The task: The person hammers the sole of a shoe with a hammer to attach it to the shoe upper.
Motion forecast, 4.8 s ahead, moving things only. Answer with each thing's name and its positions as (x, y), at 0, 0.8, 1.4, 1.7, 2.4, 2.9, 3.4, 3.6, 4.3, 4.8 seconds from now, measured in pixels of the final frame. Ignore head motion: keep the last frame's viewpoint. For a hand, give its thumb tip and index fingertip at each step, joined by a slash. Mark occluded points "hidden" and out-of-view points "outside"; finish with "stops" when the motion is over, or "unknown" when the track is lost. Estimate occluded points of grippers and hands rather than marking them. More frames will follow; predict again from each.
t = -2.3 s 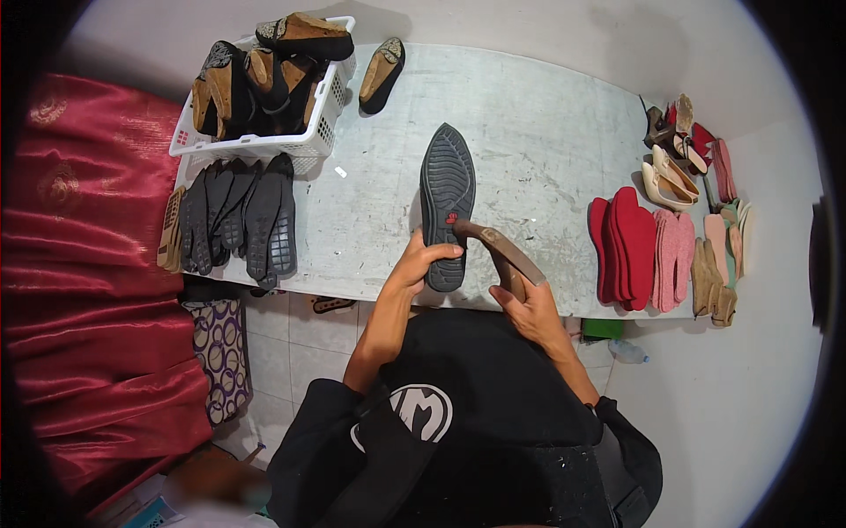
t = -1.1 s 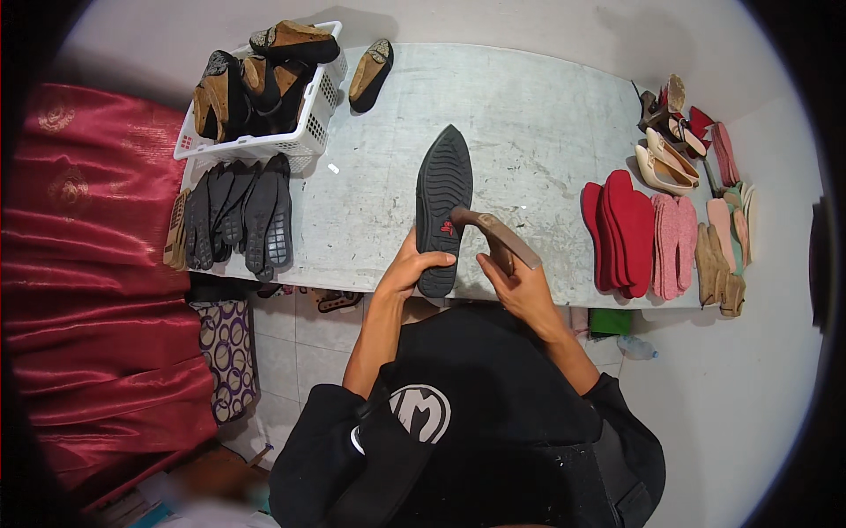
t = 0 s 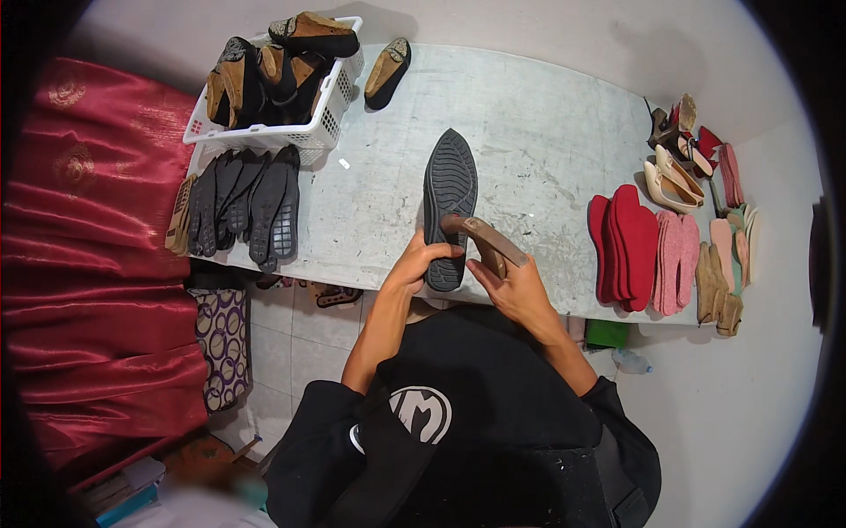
black shoe with ribbed sole and red logo: (449, 210) (456, 200) (461, 193) (464, 193) (460, 197) (460, 199) (467, 196) (462, 189) (458, 177) (454, 148)
cobbler's hammer with wooden handle: (486, 242) (505, 234) (522, 243) (518, 244) (500, 246) (499, 243) (513, 237) (532, 237) (514, 237) (558, 223)
left hand: (456, 250)/(459, 228) (464, 246)/(462, 212) (469, 240)/(469, 210) (471, 242)/(469, 207) (466, 241)/(466, 216) (467, 241)/(467, 219) (471, 242)/(473, 212) (472, 236)/(471, 205) (455, 188)/(471, 197) (459, 167)/(468, 164)
right hand: (472, 261)/(475, 238) (490, 257)/(496, 230) (503, 269)/(508, 242) (503, 267)/(509, 243) (488, 267)/(490, 249) (485, 266)/(487, 246) (497, 262)/(502, 242) (509, 264)/(515, 242) (505, 257)/(517, 256) (527, 249)/(538, 246)

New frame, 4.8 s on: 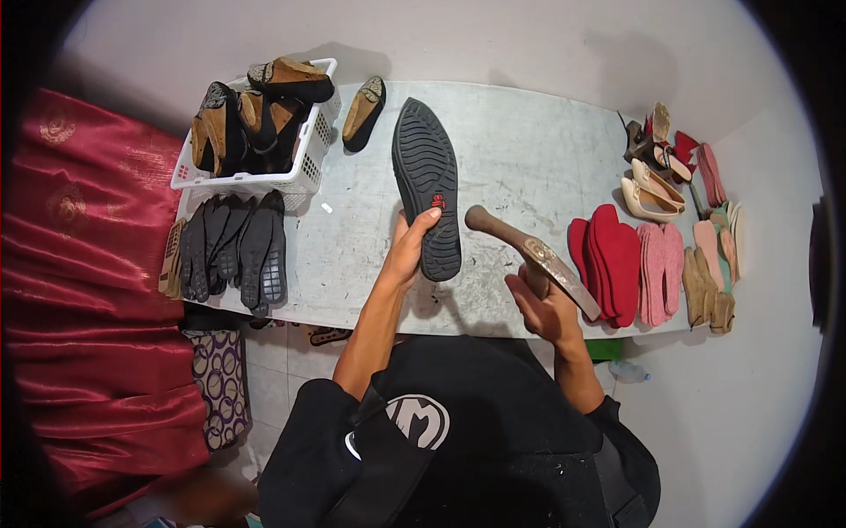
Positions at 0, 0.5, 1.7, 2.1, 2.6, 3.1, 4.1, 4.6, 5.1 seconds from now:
black shoe with ribbed sole and red logo: (430, 189) (443, 181) (457, 181) (466, 195) (464, 190) (458, 190) (326, 234) (328, 221) (331, 202)
cobbler's hammer with wooden handle: (534, 256) (527, 265) (510, 269) (515, 274) (530, 282) (515, 301) (395, 291) (388, 276) (370, 281)
left hand: (436, 208)/(445, 203) (449, 206)/(449, 198) (460, 204)/(454, 196) (470, 218)/(456, 209) (469, 210)/(474, 203) (457, 208)/(465, 205) (330, 254)/(342, 243) (328, 242)/(336, 232) (327, 229)/(335, 215)
right hand: (506, 284)/(516, 280) (504, 293)/(509, 278) (493, 301)/(497, 280) (499, 306)/(504, 280) (506, 317)/(513, 289) (492, 330)/(500, 307) (376, 321)/(392, 323) (364, 311)/(381, 314) (350, 313)/(367, 313)

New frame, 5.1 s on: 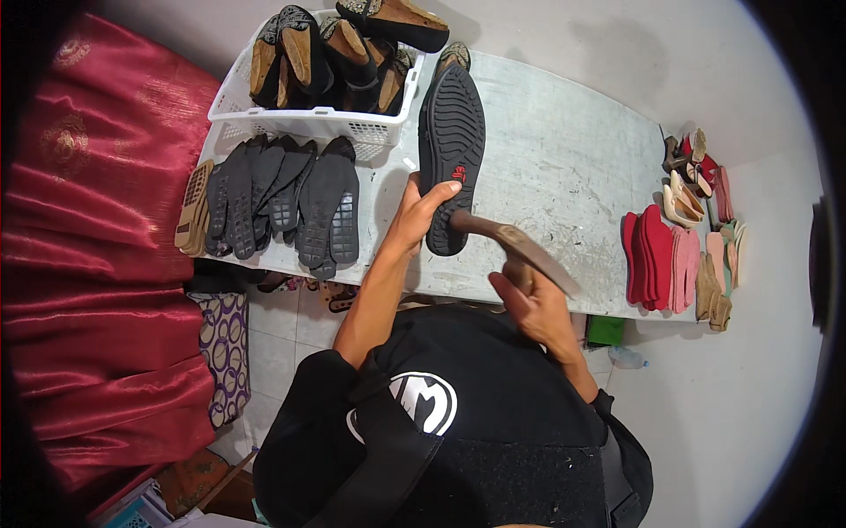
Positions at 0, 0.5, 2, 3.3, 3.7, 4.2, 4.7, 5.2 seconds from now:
black shoe with ribbed sole and red logo: (451, 158) (433, 139) (462, 201) (466, 234) stops
cobbler's hammer with wooden handle: (516, 246) (496, 251) (515, 221) (526, 195) (545, 186) (545, 189) (546, 195) (542, 200)
left hand: (454, 186)/(443, 173) (436, 166)/(436, 154) (459, 226)/(461, 212) (459, 255)/(459, 240) (457, 262)/(459, 235) stops
right hand: (492, 277)/(506, 278) (482, 278)/(486, 269) (499, 247)/(505, 230) (506, 219)/(515, 222) (518, 208)/(529, 219) (522, 205)/(533, 216) (525, 214)/(535, 224) (520, 222)/(529, 234)

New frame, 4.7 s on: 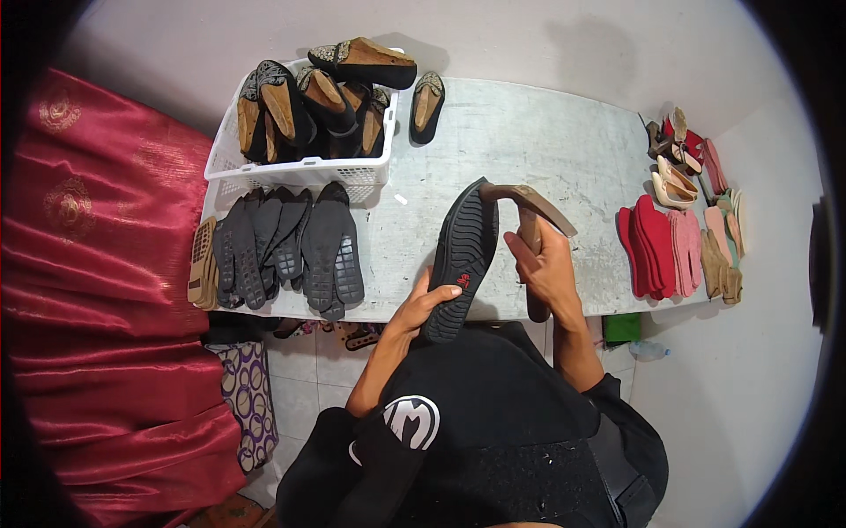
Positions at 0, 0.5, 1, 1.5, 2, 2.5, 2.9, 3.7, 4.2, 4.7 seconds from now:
black shoe with ribbed sole and red logo: (463, 260) (463, 261) (457, 259) (443, 250) (435, 242) (426, 229) (424, 230) (417, 236) stops
cobbler's hammer with wooden handle: (527, 210) (525, 215) (523, 223) (516, 220) (522, 226) (515, 225) (502, 235) (493, 238) (476, 248) (471, 253)
left hand: (454, 290)/(455, 262) (455, 289)/(455, 262) (448, 287)/(447, 259) (439, 277)/(441, 256) (432, 266)/(435, 250) (424, 251)/(428, 238) (420, 252)/(429, 243) (414, 256)/(430, 259) (418, 258)/(429, 257) (421, 261)/(430, 255)
right hand: (510, 231)/(522, 240) (507, 240)/(518, 250) (503, 251)/(512, 258) (497, 249)/(507, 254) (502, 254)/(510, 260) (496, 254)/(504, 262) (484, 262)/(492, 266) (471, 272)/(475, 251) (466, 276)/(467, 246) (463, 281)/(464, 256)

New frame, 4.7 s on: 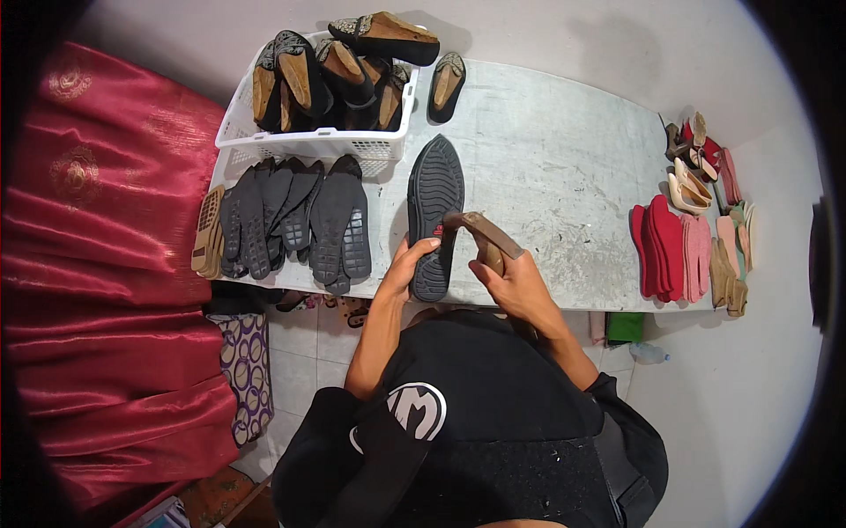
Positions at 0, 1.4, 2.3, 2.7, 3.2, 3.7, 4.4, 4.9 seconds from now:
black shoe with ribbed sole and red logo: (435, 218) (458, 218) (475, 212) (489, 220) (491, 232) (493, 245) (506, 249) (524, 223)
cobbler's hammer with wooden handle: (485, 235) (496, 222) (518, 211) (534, 210) (540, 210) (547, 214) (599, 218) (604, 249)
left hand: (432, 240)/(441, 235) (456, 237)/(464, 235) (469, 231)/(478, 233) (483, 238)/(490, 237) (484, 254)/(491, 245) (487, 266)/(492, 252) (499, 273)/(504, 256) (520, 242)/(527, 240)
right hand: (475, 262)/(477, 237) (484, 249)/(485, 221) (505, 239)/(508, 207) (516, 239)/(523, 212) (521, 231)/(530, 235) (528, 236)/(537, 241) (572, 242)/(576, 247) (580, 272)/(583, 267)

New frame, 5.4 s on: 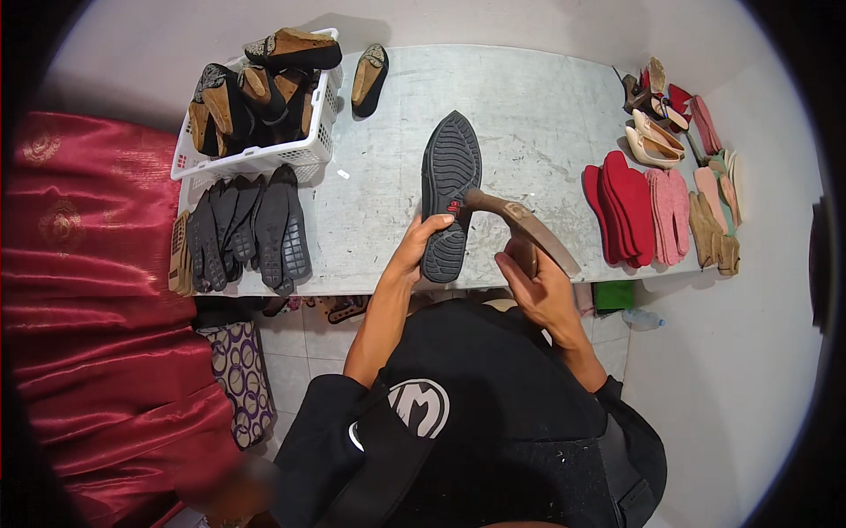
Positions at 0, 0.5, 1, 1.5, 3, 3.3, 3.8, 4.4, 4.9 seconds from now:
black shoe with ribbed sole and red logo: (449, 195) (460, 202) (459, 204) (444, 207) (501, 230) (502, 226) (484, 211) (482, 208) (477, 202)
cobbler's hammer with wooden handle: (521, 223) (518, 221) (545, 227) (515, 278) (567, 176) (559, 179) (541, 205) (551, 211) (557, 204)
left hand: (449, 219)/(455, 208) (461, 224)/(468, 216) (459, 227)/(472, 229) (455, 234)/(464, 227) (509, 248)/(503, 230) (510, 243)/(508, 228) (489, 223)/(495, 224) (488, 220)/(494, 221) (482, 213)/(490, 218)
right hand: (497, 260)/(506, 253) (505, 251)/(505, 222) (529, 265)/(528, 233) (528, 296)/(530, 282) (552, 210)/(558, 214) (546, 211)/(553, 214) (530, 232)/(537, 229) (542, 245)/(545, 230) (548, 241)/(549, 229)

